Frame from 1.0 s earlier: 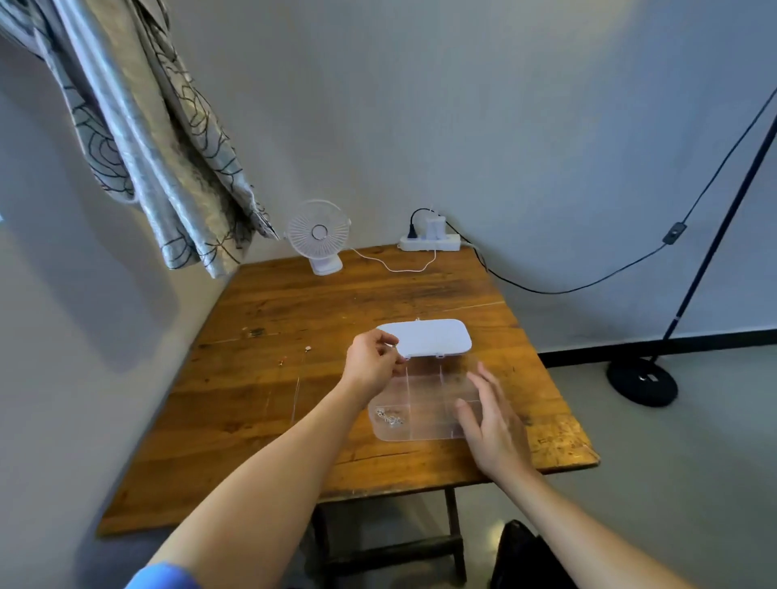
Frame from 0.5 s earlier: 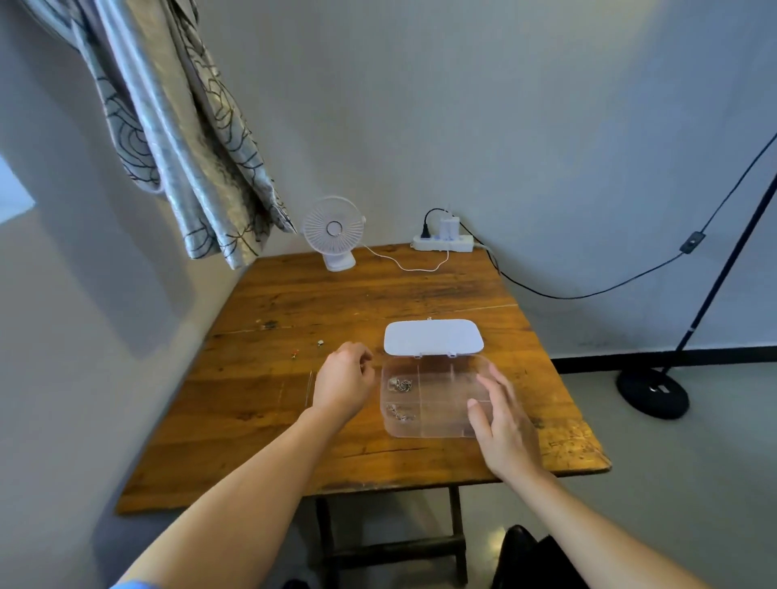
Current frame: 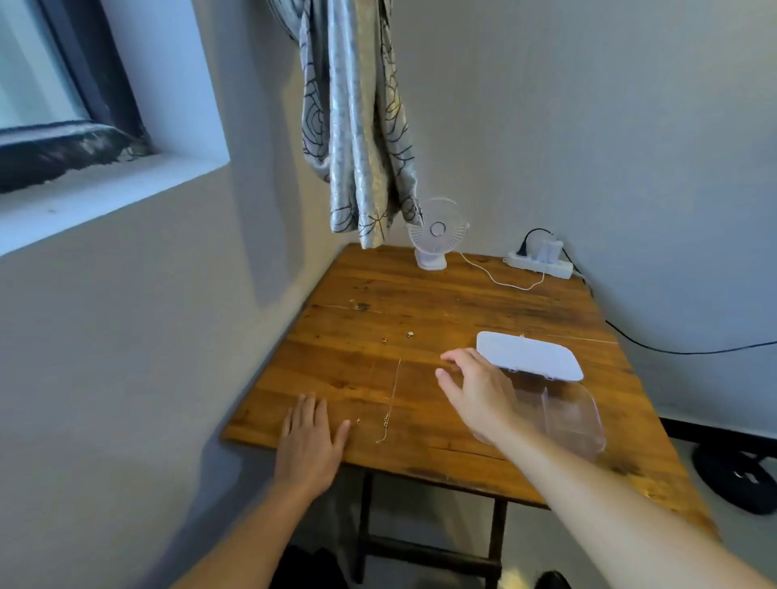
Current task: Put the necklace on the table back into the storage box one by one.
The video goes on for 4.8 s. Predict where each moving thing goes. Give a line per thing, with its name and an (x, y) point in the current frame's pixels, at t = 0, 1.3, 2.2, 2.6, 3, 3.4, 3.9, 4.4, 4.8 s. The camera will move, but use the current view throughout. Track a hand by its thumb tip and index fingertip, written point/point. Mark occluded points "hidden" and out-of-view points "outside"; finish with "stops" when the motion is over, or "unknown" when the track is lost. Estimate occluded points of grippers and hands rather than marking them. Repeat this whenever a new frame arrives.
silver chain necklace: (391, 403) (399, 388) (548, 363) (576, 387) (570, 418) stops
thin necklace with red pendant: (370, 380) (370, 380) (370, 380) (370, 380) (370, 380) (370, 380) (360, 383) (382, 376) (556, 392)
left hand: (347, 413)/(321, 394) (345, 422)/(316, 394) (433, 397)/(422, 385) (491, 411)/(474, 378) (488, 412)/(469, 384) (358, 416)/(345, 420) (346, 418)/(340, 423) (369, 431)/(361, 433) (525, 460)/(535, 455)
right hand: (438, 368)/(442, 355) (402, 386)/(410, 386) (554, 314)/(560, 323) (575, 354)/(572, 357) (557, 360)/(550, 363) (417, 356)/(413, 356) (374, 344)/(379, 346) (408, 324)/(411, 316) (558, 319)/(560, 313)

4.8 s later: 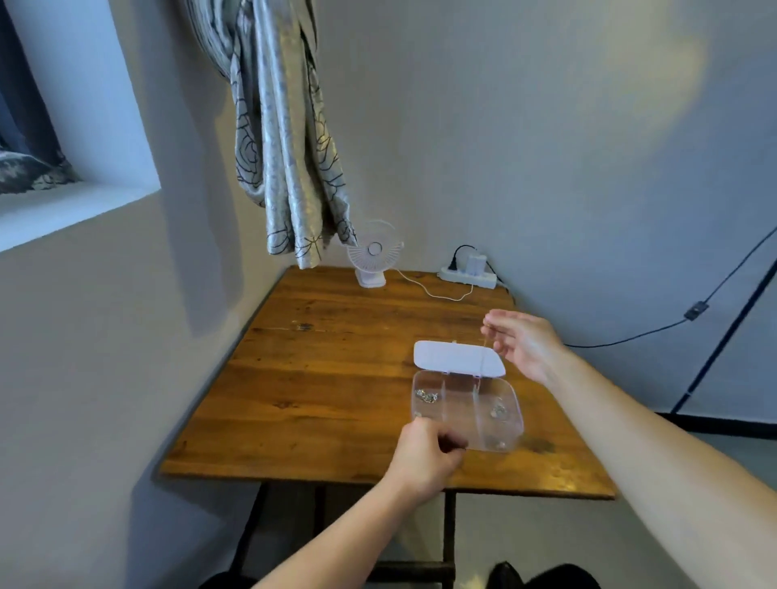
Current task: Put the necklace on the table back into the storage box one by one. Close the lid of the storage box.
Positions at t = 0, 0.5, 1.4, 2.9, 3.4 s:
white storage box lid: (459, 358) (459, 358) (459, 358) (454, 398) (450, 398)
thin necklace with red pendant: (478, 383) (585, 400) (548, 387) stops
left hand: (462, 448)/(470, 443) (560, 480)/(554, 482) (499, 431)/(490, 417) (427, 411)/(402, 389) (415, 417)/(392, 387)
right hand: (482, 322)/(484, 316) (560, 365)/(559, 359) (516, 349)/(518, 347) (501, 414)/(498, 392) (480, 425)/(493, 395)

